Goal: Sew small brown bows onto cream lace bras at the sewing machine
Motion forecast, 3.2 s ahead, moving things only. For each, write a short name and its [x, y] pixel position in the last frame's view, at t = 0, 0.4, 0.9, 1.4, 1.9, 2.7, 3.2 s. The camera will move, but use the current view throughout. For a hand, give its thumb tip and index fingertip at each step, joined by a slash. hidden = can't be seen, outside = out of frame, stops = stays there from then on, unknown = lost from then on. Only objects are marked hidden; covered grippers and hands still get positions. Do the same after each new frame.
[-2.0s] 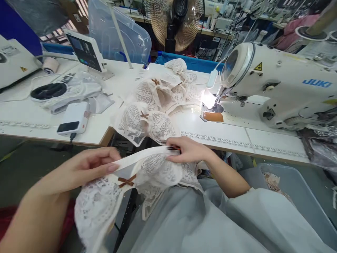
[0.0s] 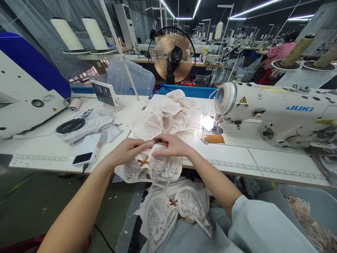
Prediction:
cream lace bra with brown bow: [147, 165] [153, 174] [156, 178] [158, 181] [149, 201] [176, 211] [176, 211]
cream lace bra with brown bow: [160, 122] [160, 122] [160, 122] [160, 122] [160, 122] [160, 122] [157, 135]
small dark thread snips: [161, 143] [164, 146] [162, 149] [163, 153] [183, 159] [190, 156] [172, 117]
left hand: [151, 145]/[149, 152] [150, 171]/[142, 176] [150, 183]/[151, 183] [154, 187]/[153, 188] [139, 202]/[142, 201] [153, 121]/[152, 125] [164, 122]/[158, 121]
right hand: [153, 154]/[155, 144] [162, 156]/[163, 151] [160, 161]/[161, 153] [160, 164]/[162, 157] [181, 170]/[189, 159] [191, 156]/[183, 156] [171, 119]/[168, 120]

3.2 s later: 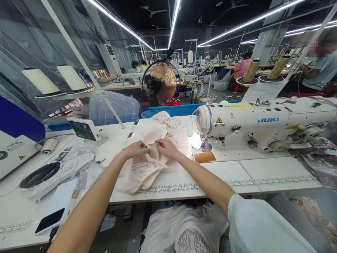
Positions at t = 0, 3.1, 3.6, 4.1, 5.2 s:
cream lace bra with brown bow: [145, 166] hidden hidden [113, 236] outside
small dark thread snips: [158, 143] hidden hidden [150, 201] hidden

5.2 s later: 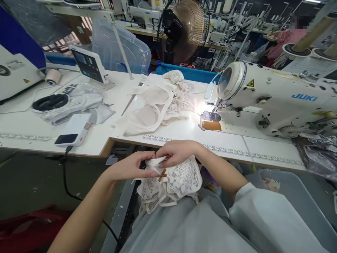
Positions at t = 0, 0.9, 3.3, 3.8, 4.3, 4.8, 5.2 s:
cream lace bra with brown bow: [166, 179] [179, 170] [189, 171] [176, 188] [189, 154] stops
cream lace bra with brown bow: [150, 109] [150, 109] [150, 109] [150, 109] [146, 105] [131, 123] [139, 156]
cream lace bra with brown bow: hidden hidden hidden hidden hidden [163, 108] [155, 114]
cream lace bra with brown bow: hidden hidden hidden hidden hidden [162, 86] [150, 73]
small dark thread snips: hidden hidden [215, 135] [198, 118] [187, 108] [177, 84] [165, 57]
left hand: [156, 175]/[160, 162] [169, 172]/[160, 174] unknown
right hand: [159, 167]/[165, 164] [165, 165]/[172, 159] [204, 148]/[205, 141] [194, 173]/[188, 171] [184, 110]/[179, 108] [166, 82]/[168, 85] [155, 61]/[157, 67]

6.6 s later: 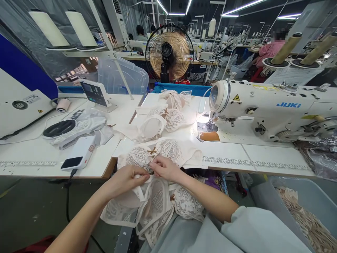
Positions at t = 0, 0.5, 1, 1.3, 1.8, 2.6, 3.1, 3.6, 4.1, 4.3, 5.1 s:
cream lace bra with brown bow: [142, 200] [133, 222] [117, 203] [158, 213] [164, 202] [169, 202] [171, 206] [171, 207] [169, 210] [167, 215] [166, 221]
small dark thread snips: [159, 159] [154, 199] [143, 209] [166, 169] [177, 159] [178, 161] [180, 163] [182, 164] [181, 173] [188, 180] [181, 195]
right hand: [148, 164]/[154, 168] [149, 206]/[142, 203] [133, 216]/[129, 190] [159, 176]/[159, 177] [167, 170]/[169, 169] [168, 174]/[174, 171] [170, 176]/[176, 173] [172, 175]/[176, 173] [176, 177]/[175, 174] [181, 181]/[178, 179] [172, 208]/[177, 204]

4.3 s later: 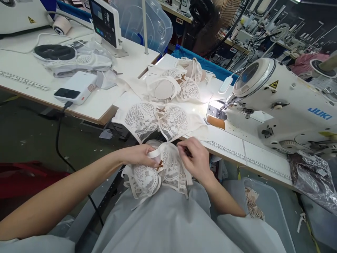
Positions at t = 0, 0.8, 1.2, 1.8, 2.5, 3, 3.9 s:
cream lace bra with brown bow: [158, 171] [156, 175] [157, 175] [158, 175] [160, 175] [164, 184] [171, 167]
small dark thread snips: [186, 150] [174, 161] [174, 161] [175, 162] [177, 153] hidden hidden
left hand: [161, 169]/[157, 168] [163, 169]/[159, 167] [163, 169]/[158, 167] [162, 171]/[157, 168] [159, 172]/[154, 172] [147, 169]/[148, 165] [171, 109]/[162, 108]
right hand: [179, 149]/[175, 147] [163, 169]/[167, 167] [163, 168]/[167, 168] [163, 169]/[166, 170] [172, 157]/[172, 153] [194, 167]/[192, 168] [175, 105]/[177, 110]

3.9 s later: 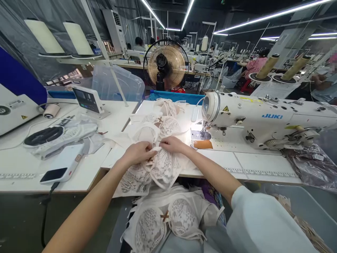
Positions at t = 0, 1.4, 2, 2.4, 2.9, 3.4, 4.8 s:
cream lace bra with brown bow: [150, 169] [142, 178] [157, 189] [157, 192] [163, 191] [162, 191] hidden
cream lace bra with brown bow: [154, 130] [154, 130] [154, 130] [154, 130] [154, 130] [154, 130] [147, 140]
small dark thread snips: hidden hidden [176, 156] [176, 157] [175, 158] [177, 160] [164, 99]
left hand: [157, 151]/[148, 153] [148, 155]/[145, 161] [153, 190]/[151, 192] [155, 192]/[154, 193] [159, 193]/[158, 196] [157, 192]/[153, 198] [156, 124]/[152, 124]
right hand: [160, 145]/[164, 149] [151, 169]/[155, 161] [169, 167]/[171, 163] [170, 169]/[172, 165] [170, 170]/[171, 166] [171, 171]/[175, 167] [160, 99]/[157, 101]

